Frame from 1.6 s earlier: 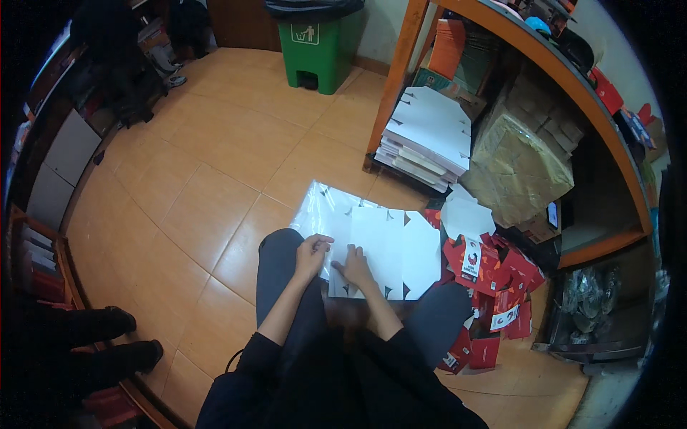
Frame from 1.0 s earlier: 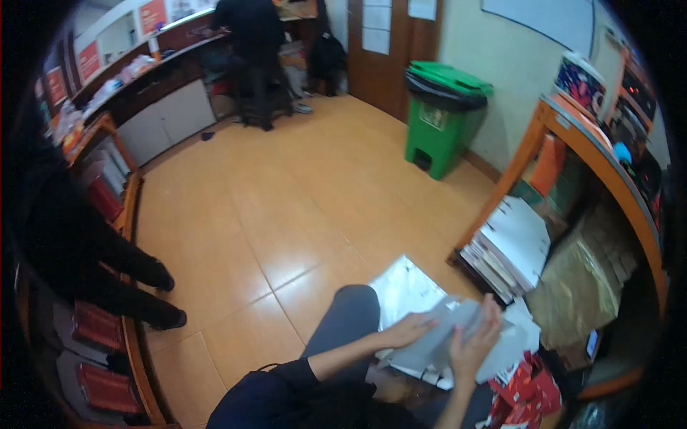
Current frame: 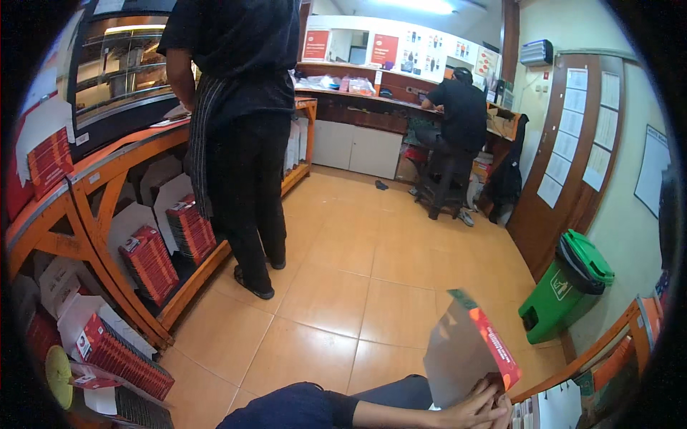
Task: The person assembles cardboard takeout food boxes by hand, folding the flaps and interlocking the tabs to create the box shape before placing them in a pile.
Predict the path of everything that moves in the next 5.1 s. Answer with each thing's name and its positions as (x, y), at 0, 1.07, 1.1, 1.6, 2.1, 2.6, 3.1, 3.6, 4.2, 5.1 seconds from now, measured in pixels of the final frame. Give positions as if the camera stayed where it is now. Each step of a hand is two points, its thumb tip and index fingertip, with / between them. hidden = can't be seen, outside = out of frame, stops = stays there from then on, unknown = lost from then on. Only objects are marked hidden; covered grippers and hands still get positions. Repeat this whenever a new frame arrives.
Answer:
red and white takeout box: (470, 354) (476, 376) (472, 377) (480, 377) (482, 374) (480, 369) (491, 376) (468, 365) (485, 387) (449, 388)
left hand: (498, 414)/(505, 377) (499, 399)/(502, 398) (499, 396)/(501, 396) (487, 366)/(492, 353) (489, 393)/(489, 389) (466, 426)/(481, 420) (482, 383)/(489, 379) (485, 387)/(472, 400) outside/(485, 421) (460, 425)/(475, 418)
right hand: (486, 403)/(504, 397) (506, 400)/(509, 397) (505, 399)/(508, 396) (495, 403)/(502, 394) (489, 410)/(496, 399) (493, 397)/(533, 385) (510, 410)/(504, 402) (486, 408)/(489, 398) (501, 402)/(519, 392) (487, 402)/(510, 389)

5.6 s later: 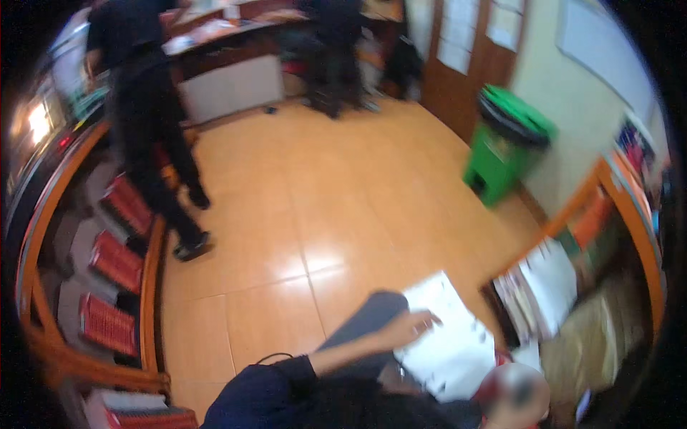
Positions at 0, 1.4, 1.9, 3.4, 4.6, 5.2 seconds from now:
red and white takeout box: (513, 393) outside stops
red and white takeout box: (451, 343) (470, 364) (507, 360) (489, 331) (463, 330) (478, 324)
left hand: (428, 329)/(437, 322) (455, 329)/(454, 330) (486, 358)/(484, 333) (470, 327)/(467, 328) (460, 327)/(458, 332) (450, 356)/(444, 353)
right hand: (512, 381)/(541, 376) (483, 359)/(490, 345) (498, 360)/(513, 351) (476, 363)/(488, 345) (485, 349)/(500, 333) (468, 344)/(491, 328)

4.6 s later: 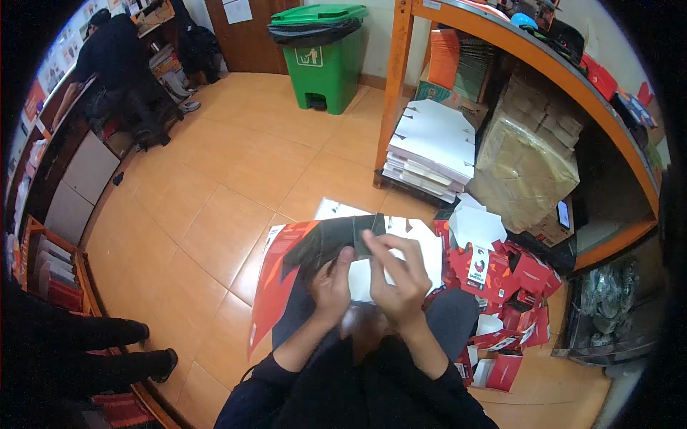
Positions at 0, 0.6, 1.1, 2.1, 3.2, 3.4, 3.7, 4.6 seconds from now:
red and white takeout box: (317, 263) (333, 243) (307, 271) (509, 281) (528, 269) (528, 269) (528, 269) hidden
red and white takeout box: (395, 247) (395, 247) (395, 247) (395, 247) (385, 261) (389, 272) (402, 272) (330, 217)
left hand: (342, 248)/(348, 252) (363, 276)/(354, 278) (357, 277)/(352, 262) (336, 262)/(346, 258) (353, 247)/(361, 247) (335, 235)/(348, 227) (374, 257)/(360, 235) (344, 229)/(348, 217)
right hand: (381, 252)/(379, 228) (357, 261)/(364, 232) (356, 261)/(353, 239) (401, 265)/(415, 247) (390, 243)/(389, 221) (388, 258)/(380, 242) (400, 246)/(402, 232) (368, 250)/(364, 226)

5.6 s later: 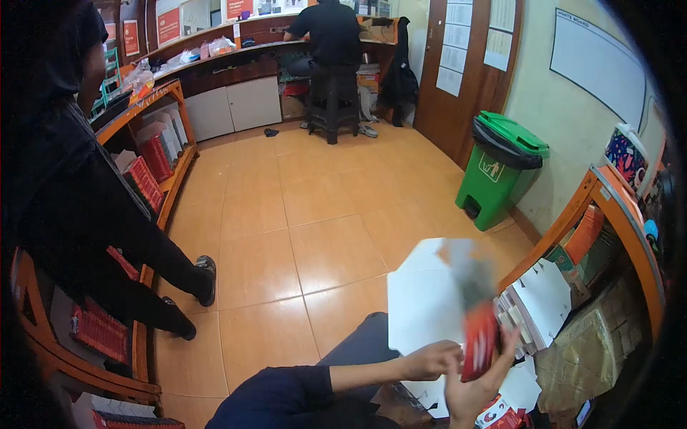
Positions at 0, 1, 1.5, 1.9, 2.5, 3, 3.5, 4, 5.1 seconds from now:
red and white takeout box: (451, 306) (444, 313) (452, 331) (427, 324) (431, 330) (531, 394) stops
red and white takeout box: hidden hidden hidden hidden hidden (438, 354) (455, 366) (456, 367) (464, 359)
left hand: (452, 362)/(471, 353) (456, 330)/(452, 342) (453, 373)/(462, 361) (443, 359)/(455, 341) (436, 361)/(447, 352) (417, 336)/(424, 336) (414, 337)/(420, 336) (456, 349)/(454, 350) (457, 321)/(464, 311)
right hand: (473, 354)/(521, 331) (462, 356)/(463, 347) (463, 340)/(484, 318) (471, 346)/(479, 333) (449, 341)/(473, 323) (448, 349)/(467, 347) (424, 349)/(433, 349) (435, 366)/(442, 359) (471, 339)/(482, 325)

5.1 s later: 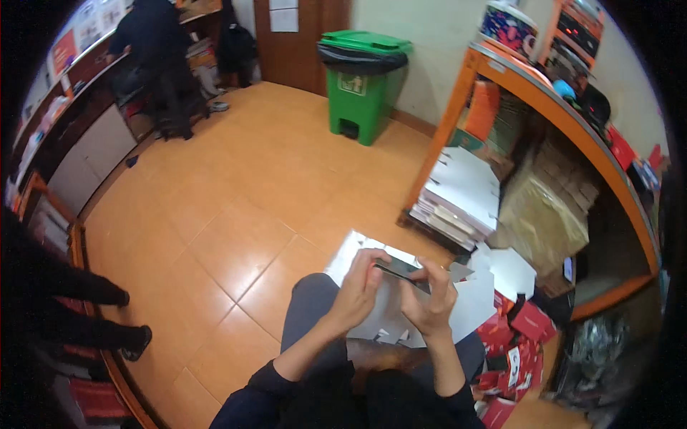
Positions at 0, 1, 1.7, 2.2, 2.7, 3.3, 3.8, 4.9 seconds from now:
red and white takeout box: (413, 300) (385, 254) (384, 248) (384, 251) (456, 288) (469, 294) (496, 288) (461, 292)
left hand: (383, 269)/(386, 251) (380, 260)/(386, 261) (341, 247)/(343, 237) (367, 270)/(363, 254) (336, 280)/(356, 259) (325, 256)/(326, 269) (371, 296)/(358, 298) (373, 307)/(376, 286)
right hand: (409, 277)/(413, 261) (399, 272)/(401, 264) (394, 280)/(398, 256) (384, 282)/(386, 265) (384, 283)/(390, 259) (374, 294)/(380, 275) (369, 285)/(389, 257) (408, 297)/(423, 274)

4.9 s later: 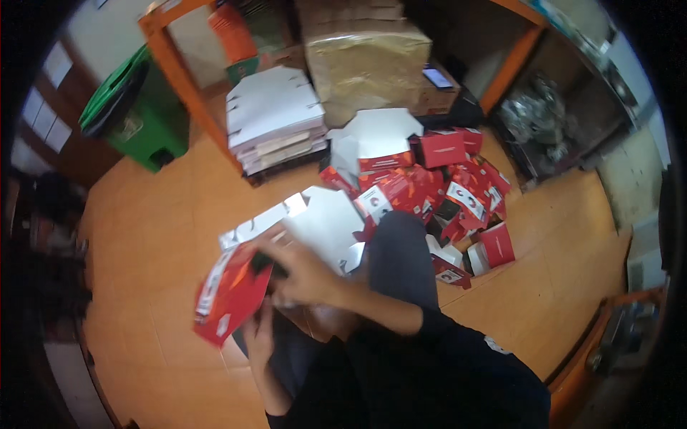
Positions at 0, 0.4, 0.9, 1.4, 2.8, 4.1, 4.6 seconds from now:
red and white takeout box: (234, 290) (414, 137) (428, 174) stops
red and white takeout box: (311, 227) (311, 227) (322, 232) (291, 254) (201, 281) (192, 279) (205, 302)
left hand: (265, 300)/(252, 280) (239, 293)/(245, 284) (247, 292)/(251, 285) (251, 273)/(259, 264) (216, 288)/(225, 276) (270, 276)/(253, 264) (215, 306)/(205, 296)
right hand: (267, 277)/(255, 248) (274, 254)/(279, 234) (279, 252)/(285, 249) (270, 261)/(261, 249) (235, 289)/(223, 281) (222, 295)/(181, 252) (238, 271)/(225, 256)

